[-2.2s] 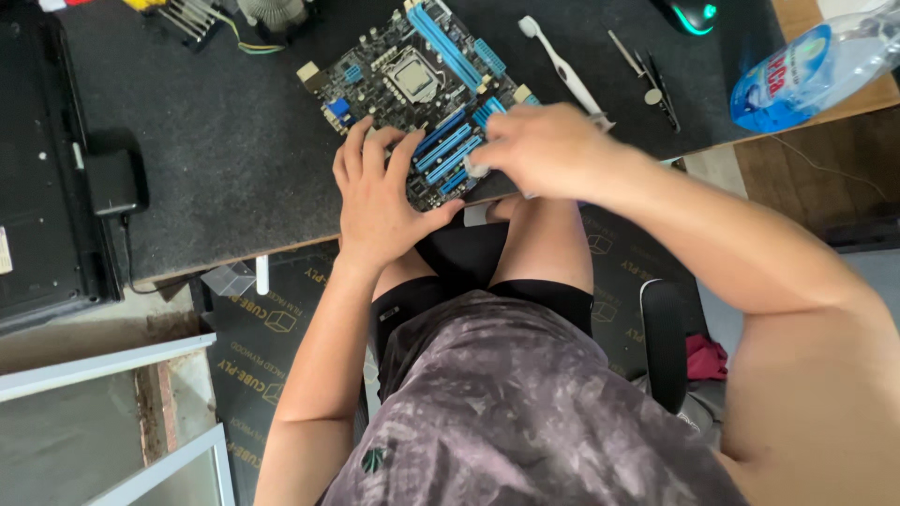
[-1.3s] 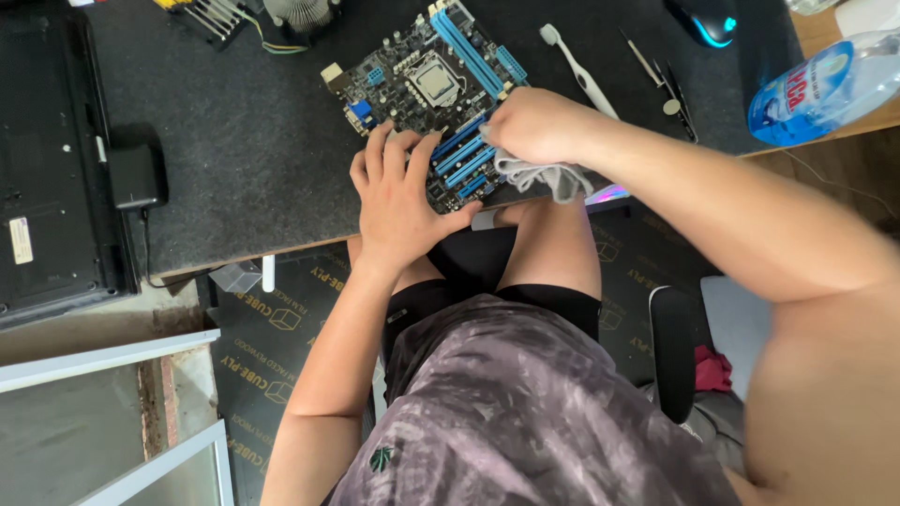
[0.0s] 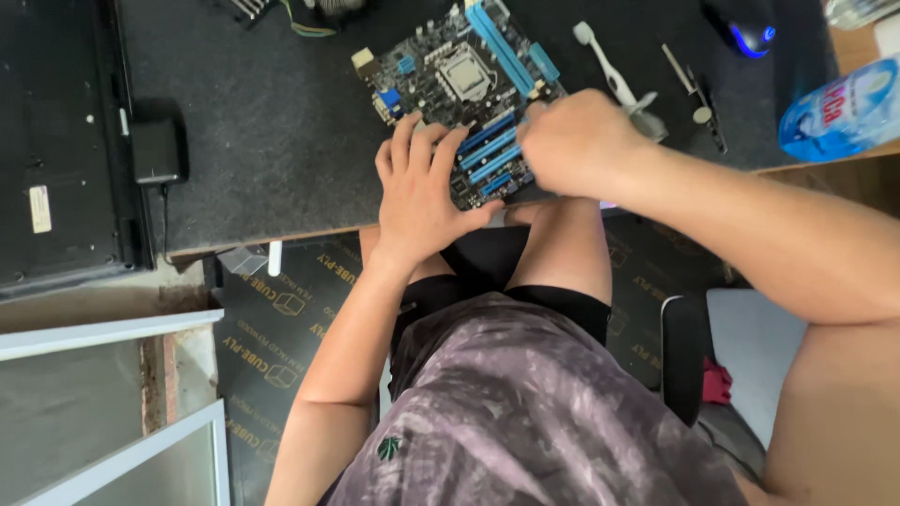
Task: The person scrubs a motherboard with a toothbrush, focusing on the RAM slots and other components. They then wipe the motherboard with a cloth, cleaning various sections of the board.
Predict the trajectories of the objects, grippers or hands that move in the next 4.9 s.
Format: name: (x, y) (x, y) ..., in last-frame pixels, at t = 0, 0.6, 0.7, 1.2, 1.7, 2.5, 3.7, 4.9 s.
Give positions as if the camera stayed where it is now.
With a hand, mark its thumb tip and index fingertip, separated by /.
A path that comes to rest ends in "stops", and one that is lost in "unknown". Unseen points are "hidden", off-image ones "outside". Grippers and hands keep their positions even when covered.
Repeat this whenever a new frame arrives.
light grey cleaning cloth: (641, 115) (543, 199) (568, 183) (555, 141) (551, 204) (622, 123) (590, 196) (606, 183)
right hand: (533, 160)/(523, 141) (506, 160)/(517, 163) (522, 150)/(531, 155) (530, 125)/(519, 112) (506, 162)/(499, 161) (533, 152)/(533, 150) (591, 170)/(574, 159) (579, 154)/(555, 150)

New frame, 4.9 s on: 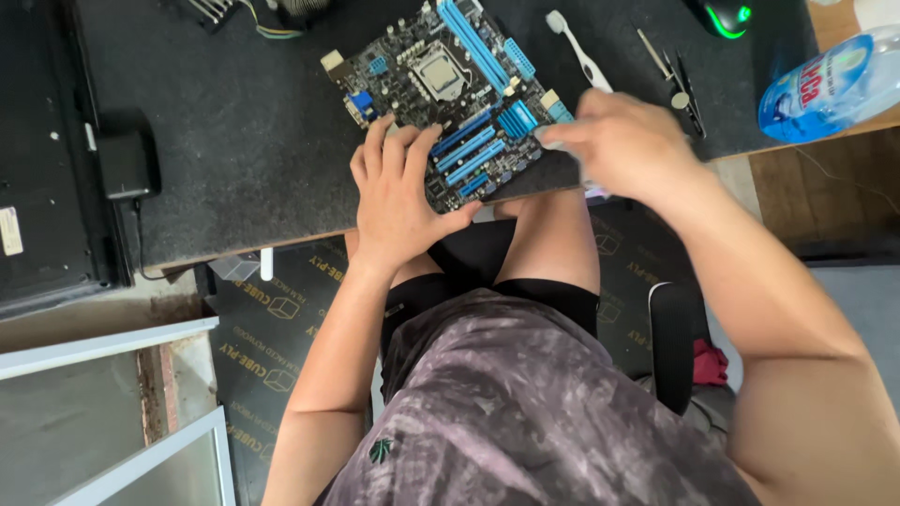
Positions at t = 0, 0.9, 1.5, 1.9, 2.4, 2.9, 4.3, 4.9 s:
black and blue motherboard: (446, 98) (446, 100) (453, 107) (451, 106) (448, 101) (446, 100) (435, 96) (427, 103)
light grey cleaning cloth: (585, 174) (592, 229) (461, 179) (473, 220) (459, 165) (457, 178) (533, 182) (494, 224)
left hand: (482, 201)/(436, 130) (484, 205)/(436, 130) (398, 163)/(342, 105) (408, 160)/(364, 104) (420, 179)/(363, 110) (424, 182)/(362, 116) (445, 184)/(373, 141) (437, 194)/(406, 143)
right hand: (556, 146)/(533, 143) (586, 197)/(569, 177) (491, 193)/(461, 169) (507, 228)/(473, 203) (469, 196)/(455, 185) (459, 192)/(457, 179) (534, 191)/(526, 168) (486, 182)/(485, 177)

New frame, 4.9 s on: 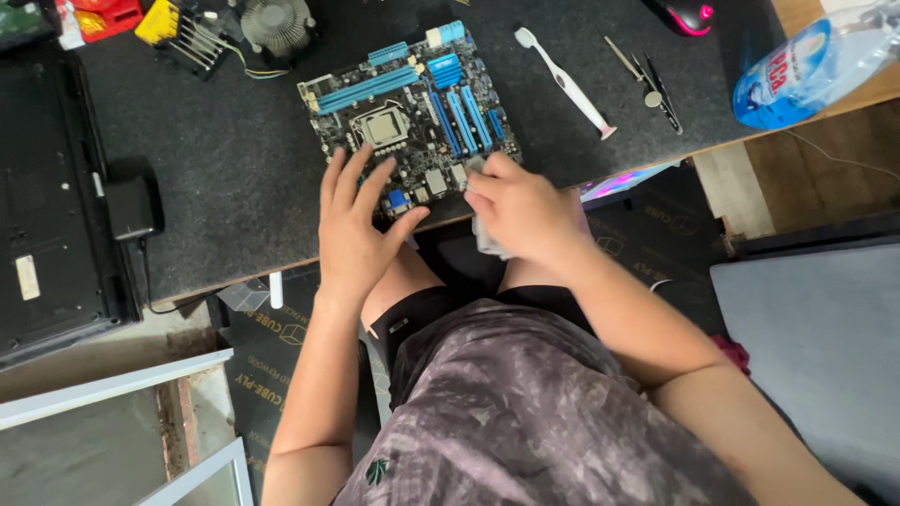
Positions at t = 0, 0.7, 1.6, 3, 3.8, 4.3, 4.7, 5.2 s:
light grey cleaning cloth: (485, 232) (471, 167) (558, 191) (521, 90) (525, 133) (529, 168) (533, 199) (515, 205)
left hand: (426, 208)/(391, 162) (393, 204)/(378, 179) (398, 204)/(376, 181) (396, 205)/(380, 184) (395, 205)/(379, 183) (396, 204)/(377, 183) (398, 206)/(375, 183) (403, 206)/(379, 182)
right hand: (474, 192)/(472, 188) (524, 194)/(479, 174) (529, 172)/(513, 157) (514, 60)/(500, 51) (518, 102)/(503, 98) (519, 146)/(506, 133) (524, 180)/(509, 166) (512, 187)/(514, 172)

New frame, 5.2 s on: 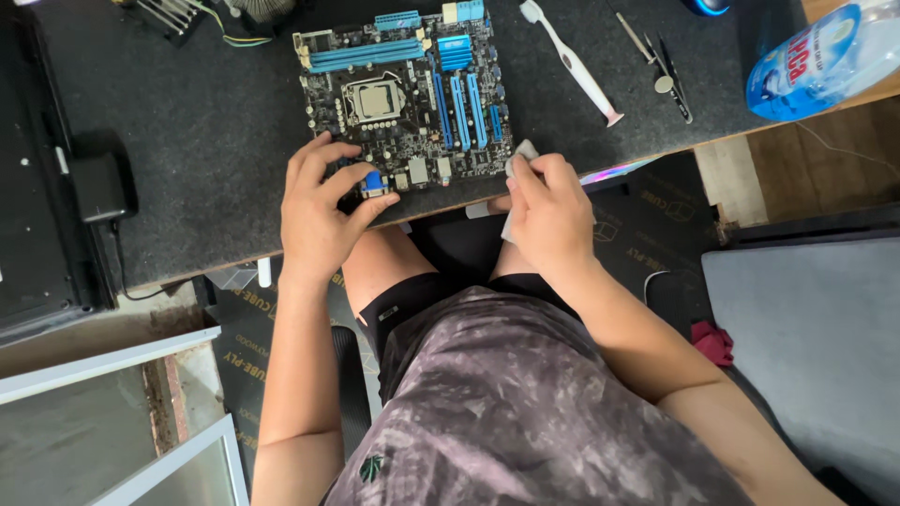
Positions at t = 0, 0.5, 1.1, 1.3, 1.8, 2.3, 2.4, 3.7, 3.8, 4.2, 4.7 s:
light grey cleaning cloth: (515, 197) (464, 225) (496, 276) (484, 222) (447, 205) (446, 210) (447, 214) (453, 210) (453, 211) (443, 190) (442, 207)
left hand: (397, 195)/(371, 169) (395, 195)/(369, 169) (399, 194)/(371, 170) (412, 193)/(384, 173) (417, 192)/(388, 172) (417, 193)/(387, 174) (417, 193)/(388, 174) (440, 146)/(435, 140) (444, 142)/(439, 141) (437, 137)/(429, 133) (434, 136)/(436, 131)
right hand: (512, 178)/(514, 161) (454, 203)/(451, 186) (487, 231)/(469, 196) (492, 189)/(484, 169) (447, 158)/(440, 136) (445, 154)/(448, 154) (447, 151)/(452, 158) (454, 163)/(457, 149) (454, 162)/(451, 149) (447, 197)/(449, 143) (448, 195)/(439, 145)

